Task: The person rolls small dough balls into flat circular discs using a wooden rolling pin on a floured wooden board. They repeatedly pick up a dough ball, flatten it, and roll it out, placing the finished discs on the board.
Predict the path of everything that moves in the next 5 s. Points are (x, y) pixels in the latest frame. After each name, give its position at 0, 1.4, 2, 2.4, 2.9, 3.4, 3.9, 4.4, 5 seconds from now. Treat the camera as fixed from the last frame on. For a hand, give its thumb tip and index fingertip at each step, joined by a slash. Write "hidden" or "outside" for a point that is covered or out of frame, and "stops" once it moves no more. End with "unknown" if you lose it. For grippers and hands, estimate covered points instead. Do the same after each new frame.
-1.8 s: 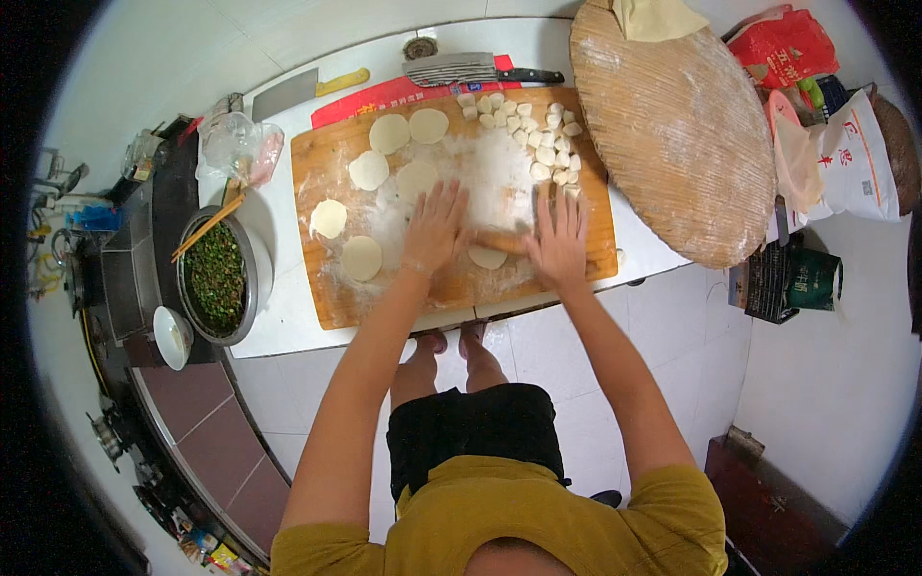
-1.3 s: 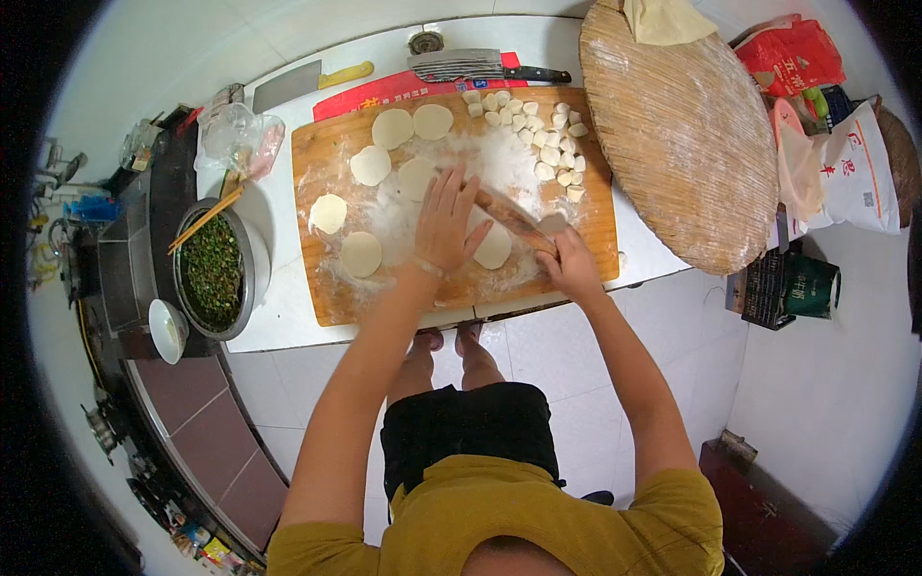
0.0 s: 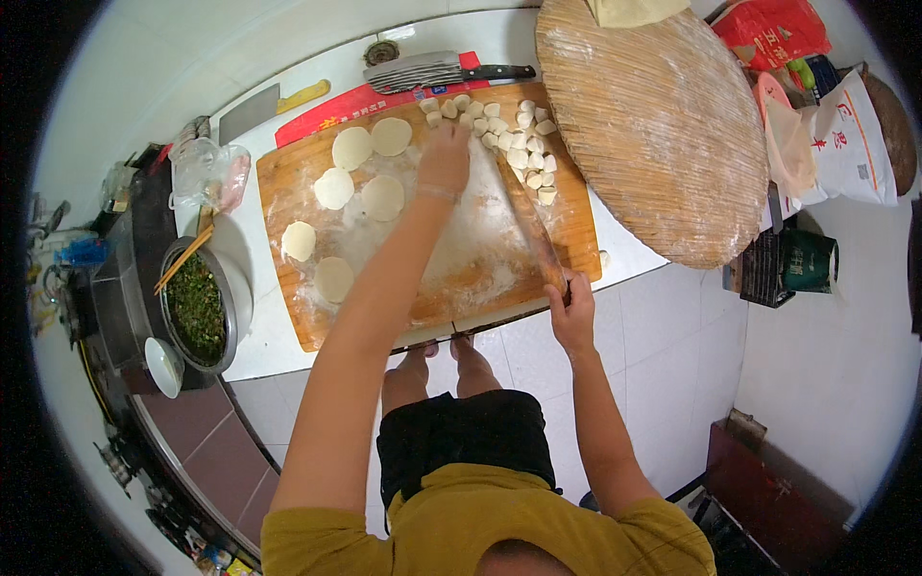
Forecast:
wooden rolling pin: (530, 223) (463, 252) (456, 265) (452, 218) (500, 226) (472, 266) (465, 269) (471, 251) (525, 224)
left hand: (461, 148)/(462, 134) (437, 252)/(423, 212) (435, 267)/(421, 229) (442, 250)/(424, 222) (462, 252)/(448, 232) (438, 276)/(417, 235) (429, 286)/(405, 246) (439, 282)/(421, 244) (462, 250)/(457, 240)
right hand: (548, 286)/(558, 272) (495, 240)/(505, 200) (495, 258)/(502, 218) (502, 267)/(502, 265) (537, 275)/(550, 259) (505, 253)/(515, 209) (494, 257)/(499, 215) (517, 274)/(522, 255) (547, 282)/(562, 272)

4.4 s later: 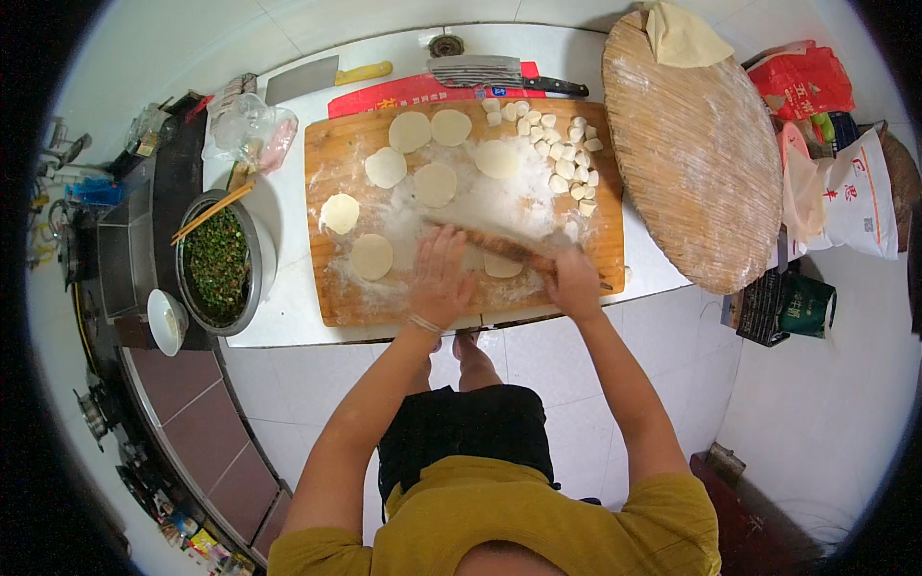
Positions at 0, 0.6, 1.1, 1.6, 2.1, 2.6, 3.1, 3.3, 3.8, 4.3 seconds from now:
wooden rolling pin: (507, 249) (559, 232) (580, 237) (565, 234) (503, 261) (504, 255) (487, 240) (510, 219) (554, 232) (579, 248)
white dough piece: (503, 262) (506, 258) (542, 272) (477, 247) (410, 221) stops
left hand: (474, 274)/(464, 235) (497, 247)/(493, 238) (537, 272)/(536, 254) (525, 292)/(523, 244) (469, 258)/(456, 211) (469, 240)/(458, 197) (446, 263)/(429, 226) (486, 278)/(483, 243) (488, 274)/(489, 233) (539, 218)/(547, 185)
right hand: (545, 278)/(553, 260) (572, 289)/(587, 281) (589, 293)/(603, 286) (581, 289)/(596, 280) (526, 261)/(538, 233) (522, 263)/(539, 223) (521, 287)/(534, 274) (535, 288)/(547, 283) (569, 298)/(579, 295) (592, 309)/(602, 306)

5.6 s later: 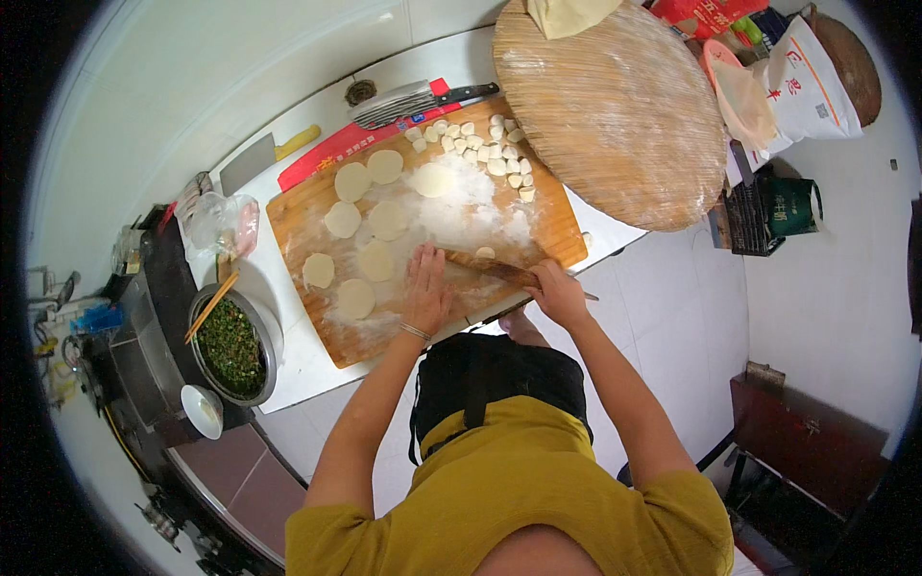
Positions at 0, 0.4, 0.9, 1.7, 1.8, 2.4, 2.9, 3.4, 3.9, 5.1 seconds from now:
wooden rolling pin: (504, 271) (487, 262) (487, 265) (509, 252) (498, 262) (495, 245) (492, 244) (497, 214) (482, 254) (499, 239)
left hand: (452, 286)/(440, 250) (452, 275)/(441, 237) (457, 273)/(441, 235) (466, 277)/(466, 243) (460, 271)/(455, 236) (462, 246)/(449, 207) (484, 263)/(501, 235) (453, 264)/(442, 236) (450, 253)/(435, 216) (461, 286)/(459, 249)
right hand: (529, 290)/(535, 271) (515, 252)/(526, 219) (516, 259)/(524, 225) (536, 275)/(541, 256) (522, 273)/(525, 249) (522, 234)/(535, 201) (528, 271)/(530, 252) (529, 265)/(538, 256) (515, 244)/(522, 210) (549, 281)/(551, 266)

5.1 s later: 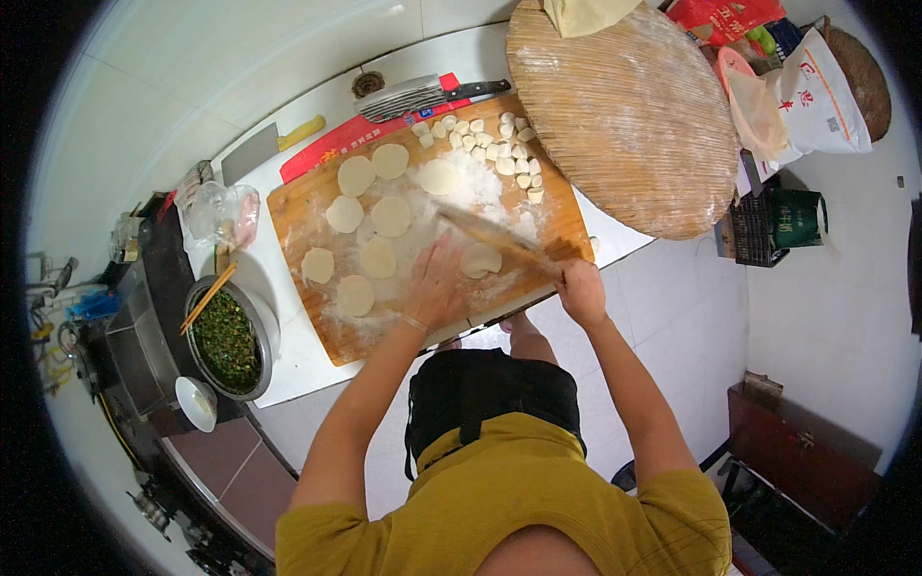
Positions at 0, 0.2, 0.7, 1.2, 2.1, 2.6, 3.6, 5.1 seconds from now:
wooden rolling pin: (504, 240) (486, 265) (492, 218) (528, 229) (513, 229) (528, 238) (506, 240) (486, 280)
white dough piece: (480, 261) (480, 261) (482, 257) (470, 247) (464, 233) (474, 263) (477, 257) (443, 214)
left hand: (463, 287)/(463, 248) (450, 289)/(441, 251) (473, 267)/(470, 240) (465, 247)/(462, 229) (459, 237)/(455, 217) (468, 297)/(473, 278) (470, 251)/(469, 244) (447, 292)/(433, 250)
right hand: (553, 285)/(556, 270) (526, 271)/(529, 252) (531, 255)/(539, 237) (555, 283)/(566, 269) (543, 282)/(553, 267) (551, 287)/(561, 273) (537, 291)/(547, 275) (516, 283)/(518, 259)

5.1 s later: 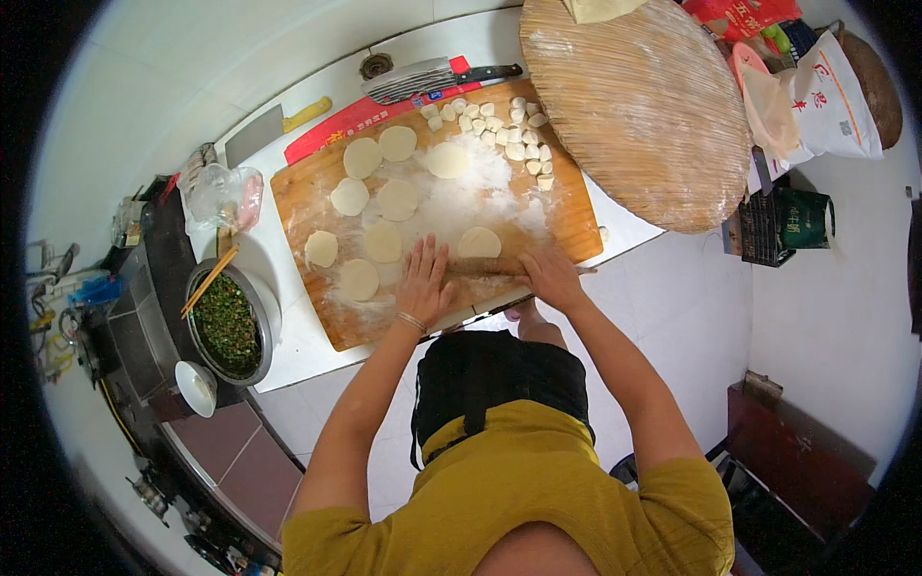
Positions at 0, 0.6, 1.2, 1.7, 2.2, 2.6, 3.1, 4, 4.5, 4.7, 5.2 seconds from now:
wooden rolling pin: (493, 266) (494, 248) (545, 221) (544, 221) (487, 249) (488, 241) (490, 254) (531, 212) (488, 256) (487, 273) (490, 280)
left hand: (453, 277)/(440, 235) (462, 257)/(449, 217) (503, 193)/(502, 157) (516, 237)/(504, 195) (459, 263)/(442, 221) (461, 256)/(441, 217) (467, 264)/(441, 228) (515, 273)/(510, 234) (456, 273)/(441, 232) (456, 295)/(442, 255) (458, 303)/(445, 264)
right hand: (523, 270)/(526, 246) (531, 269)/(535, 247) (568, 281)/(578, 272) (567, 282)/(578, 272) (515, 261)/(517, 232) (514, 238)/(519, 204) (528, 273)/(526, 249) (557, 268)/(561, 261) (516, 265)/(519, 239) (519, 267)/(522, 236) (528, 271)/(531, 241)

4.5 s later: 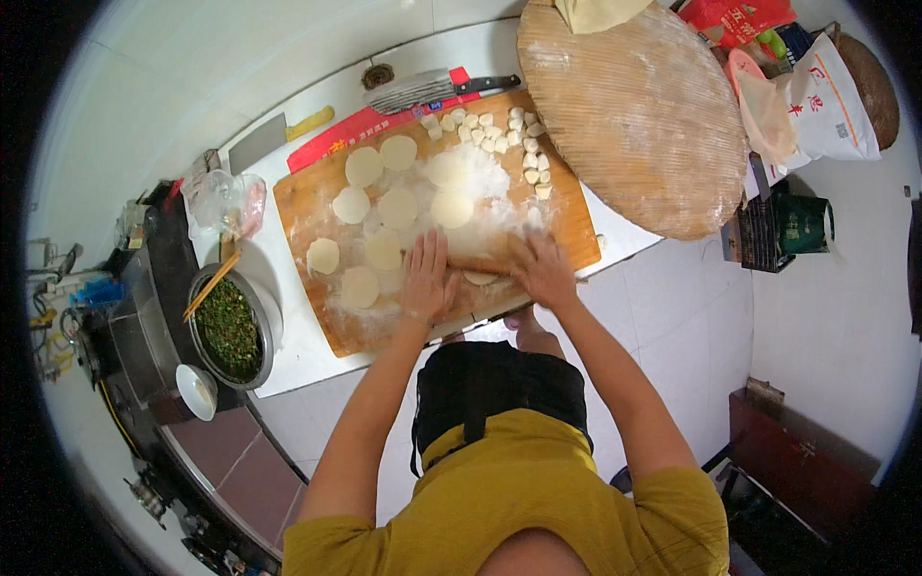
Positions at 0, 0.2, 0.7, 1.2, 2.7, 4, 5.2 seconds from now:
wooden rolling pin: (487, 265) (486, 282) (489, 288) (489, 285) (483, 267) (529, 238) (503, 266)
left hand: (455, 281)/(441, 240) (455, 303)/(441, 264) (457, 311)/(444, 272) (457, 309)/(444, 269) (452, 276)/(436, 237) (477, 261)/(473, 255) (467, 263)/(455, 221)
right hand: (514, 273)/(517, 247) (517, 275)/(520, 244) (526, 280)/(530, 250) (522, 290)/(525, 258) (518, 262)/(525, 223) (561, 292)/(571, 284) (534, 286)/(539, 268)

